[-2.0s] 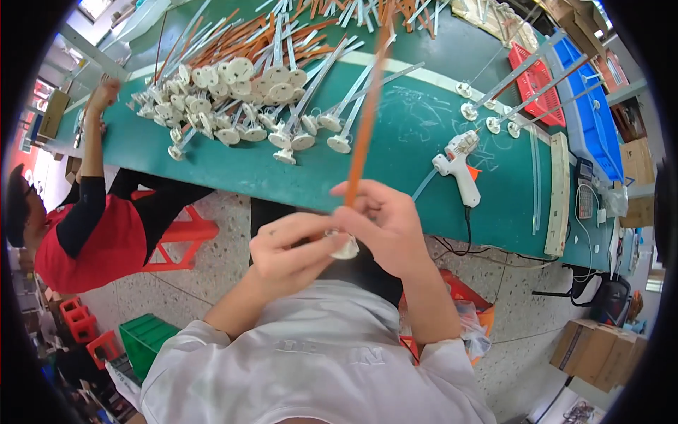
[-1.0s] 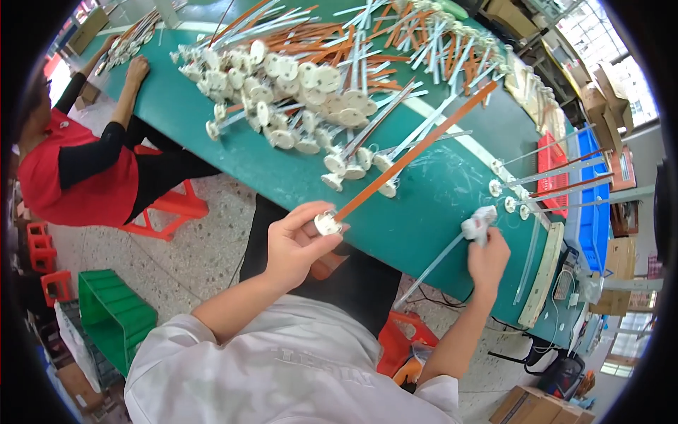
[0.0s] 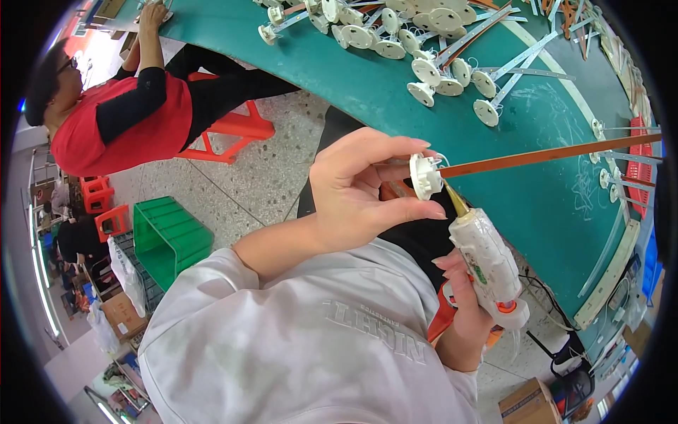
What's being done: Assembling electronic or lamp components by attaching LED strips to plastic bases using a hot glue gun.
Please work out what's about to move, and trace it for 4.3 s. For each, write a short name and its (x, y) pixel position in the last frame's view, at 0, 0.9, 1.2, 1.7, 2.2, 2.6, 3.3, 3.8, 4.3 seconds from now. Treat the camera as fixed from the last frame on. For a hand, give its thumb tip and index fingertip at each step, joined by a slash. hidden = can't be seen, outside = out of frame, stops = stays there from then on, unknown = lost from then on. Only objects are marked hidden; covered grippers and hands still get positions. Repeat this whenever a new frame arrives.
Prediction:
white hot glue gun: (485, 260) (480, 260) (477, 263) (473, 266) (474, 263) (472, 264) (472, 266) (467, 268) (464, 270)
LED strip with round white base: (540, 157) (534, 159) (534, 169) (532, 166) (529, 170) (526, 171) (525, 171) (524, 170) (522, 160)
left hand: (431, 216)/(422, 142) (423, 215)/(416, 151) (432, 221)/(418, 157) (424, 218)/(418, 150) (424, 224)/(409, 139) (400, 192)/(417, 139) (387, 166)/(429, 158) (391, 176)/(425, 155) (391, 171)/(423, 147)
right hand: (450, 269)/(453, 249) (442, 277)/(453, 255) (440, 281)/(450, 259) (441, 285)/(450, 264) (440, 282)/(450, 263) (442, 282)/(451, 270) (448, 285)/(464, 267) (451, 285)/(454, 265) (451, 283)/(454, 255)

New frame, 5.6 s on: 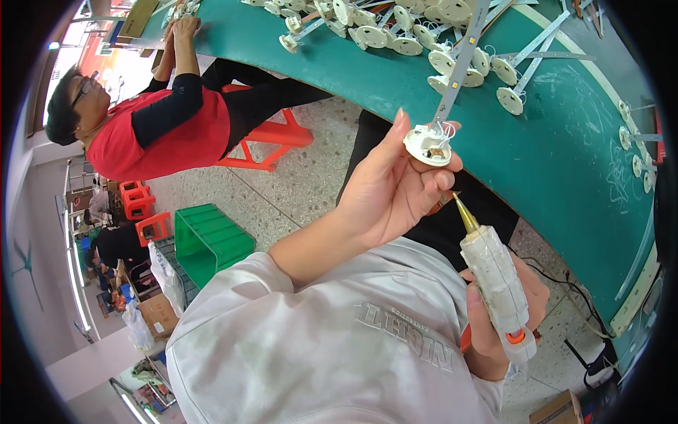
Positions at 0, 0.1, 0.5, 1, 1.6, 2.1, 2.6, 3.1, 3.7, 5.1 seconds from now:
white hot glue gun: (496, 284) (499, 289) (583, 275) (518, 269) (514, 267) (496, 269) (599, 224) (595, 219) (602, 214) (602, 214)
LED strip with round white base: (463, 61) (459, 60) (493, 63) (547, 116) (551, 126) (556, 123) (604, 34) hidden (639, 289) hidden
left hand: (386, 109)/(449, 123) (389, 109)/(452, 124) (400, 109)/(464, 127) (420, 148)/(464, 131) (421, 151)/(463, 132) (439, 166)/(439, 111) (535, 69)/(523, 34) (604, 95)/(591, 62) (592, 254)/(615, 221) (423, 3)/outside
right hand: (471, 298)/(479, 280) (474, 299)/(484, 281) (551, 272)/(556, 258) (493, 281)/(503, 249) (492, 283)/(492, 262) (482, 287)/(484, 262) (588, 236)/(598, 240) (579, 256)/(600, 239) (616, 253)/(625, 244) (630, 248)/(630, 249)

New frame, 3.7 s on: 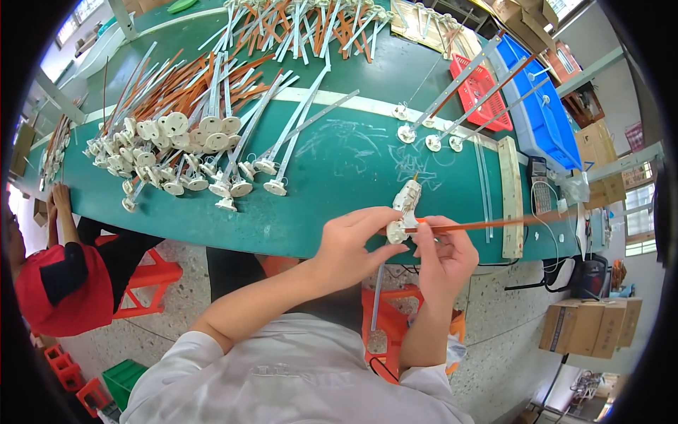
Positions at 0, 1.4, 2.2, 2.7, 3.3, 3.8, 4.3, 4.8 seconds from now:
white hot glue gun: (408, 201) (408, 201) (409, 208) (384, 247) (286, 316) (289, 309) (395, 201) (358, 207)
LED strip with round white base: (482, 225) (478, 151) stops
LED strip with round white base: hidden hidden (90, 256) (158, 192) (195, 263) (196, 262) (207, 209) (278, 223)
left hand: (399, 247)/(398, 212) (191, 156)/(182, 137) (91, 290)/(87, 270) (140, 271)/(152, 243) (175, 297)/(183, 277) (170, 299)/(187, 274) (182, 267)/(195, 249) (227, 263)/(247, 244)
right hand: (421, 229)/(427, 216) (458, 206)/(461, 205) (410, 225)/(415, 204) (372, 284)/(369, 285) (272, 337)/(265, 324) (273, 329)/(262, 314) (390, 212)/(401, 200) (308, 252)/(313, 225)

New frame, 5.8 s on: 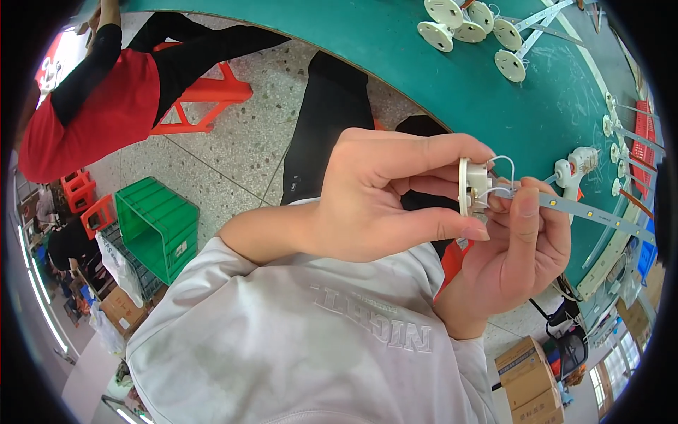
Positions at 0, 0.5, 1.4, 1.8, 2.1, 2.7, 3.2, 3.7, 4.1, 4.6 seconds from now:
white hot glue gun: (575, 170) (575, 170) (575, 170) (575, 170) (575, 170) (575, 170) (575, 170) (575, 170) (576, 170) (602, 230)
LED strip with round white base: (561, 205) (549, 194) (546, 189) (549, 186) (559, 167) (573, 175) (573, 207) (601, 199) (593, 109) (579, 131)
left hand: (466, 236)/(486, 155) (457, 233)/(480, 144) (454, 230)/(471, 145) (452, 219)/(472, 139) (463, 193)/(478, 118) (473, 219)/(491, 133) (474, 235)/(495, 145) (484, 220)/(502, 143) (441, 137)/(448, 72) (438, 150)/(436, 68)
right hand: (535, 199)/(526, 184) (528, 189)/(519, 177) (507, 182)/(507, 172) (495, 177)/(502, 162) (537, 178)/(542, 161) (524, 183)/(519, 166) (525, 195)/(513, 179) (527, 187)/(522, 180) (564, 208)/(583, 183) (572, 274)/(571, 223)

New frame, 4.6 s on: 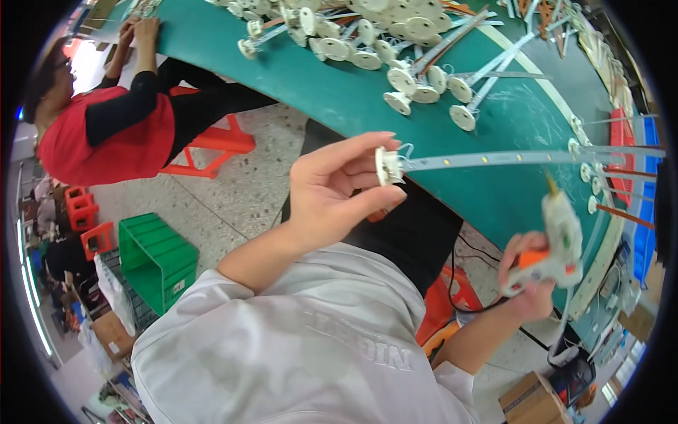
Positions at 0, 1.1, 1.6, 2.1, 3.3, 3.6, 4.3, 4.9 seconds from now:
white hot glue gun: (559, 238) (453, 258) (452, 261) (454, 263) (451, 268) (449, 268) (450, 272) (451, 274)
LED strip with round white base: (509, 158) (493, 159) (490, 162) (492, 177) (485, 170) (481, 163) (475, 155) (476, 160)
left hand: (391, 194)/(386, 132) (385, 220)/(380, 157) (384, 225)/(373, 148) (389, 235)/(380, 154) (386, 230)/(377, 147) (381, 216)/(379, 143) (319, 157)/(393, 163) (326, 159)/(394, 162)
right hand: (535, 285)/(530, 241) (417, 280)/(420, 256) (425, 280)/(445, 253) (424, 284)/(448, 254) (428, 289)/(442, 262) (426, 289)/(445, 262) (427, 294)/(444, 265) (428, 302)/(430, 277)

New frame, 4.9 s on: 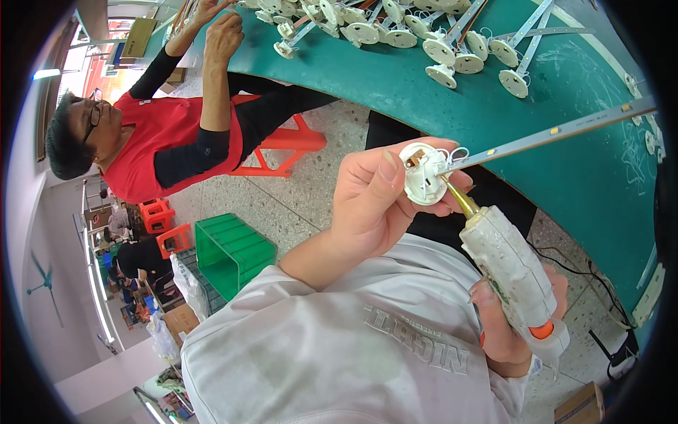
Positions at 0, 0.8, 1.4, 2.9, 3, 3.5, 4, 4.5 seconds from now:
white hot glue gun: (511, 269) (514, 252) (598, 158) stops
LED strip with round white base: (540, 137) (529, 90) (605, 119) hidden hidden hidden hidden hidden
LED strip with round white base: (531, 21) (531, 21) (531, 21) (531, 21) (531, 21) (558, 55) (587, 137) (585, 161)
left hand: (359, 143)/(443, 142) (379, 138)/(423, 107) (439, 145)/(445, 97) (500, 70)/(504, 52) (503, 57)/(505, 46) (495, 143)/(516, 124) (473, 223)/(482, 168) (471, 231)/(479, 175)
right hand: (485, 301)/(488, 272) (494, 273)/(495, 250) (600, 192)/(619, 169) unknown

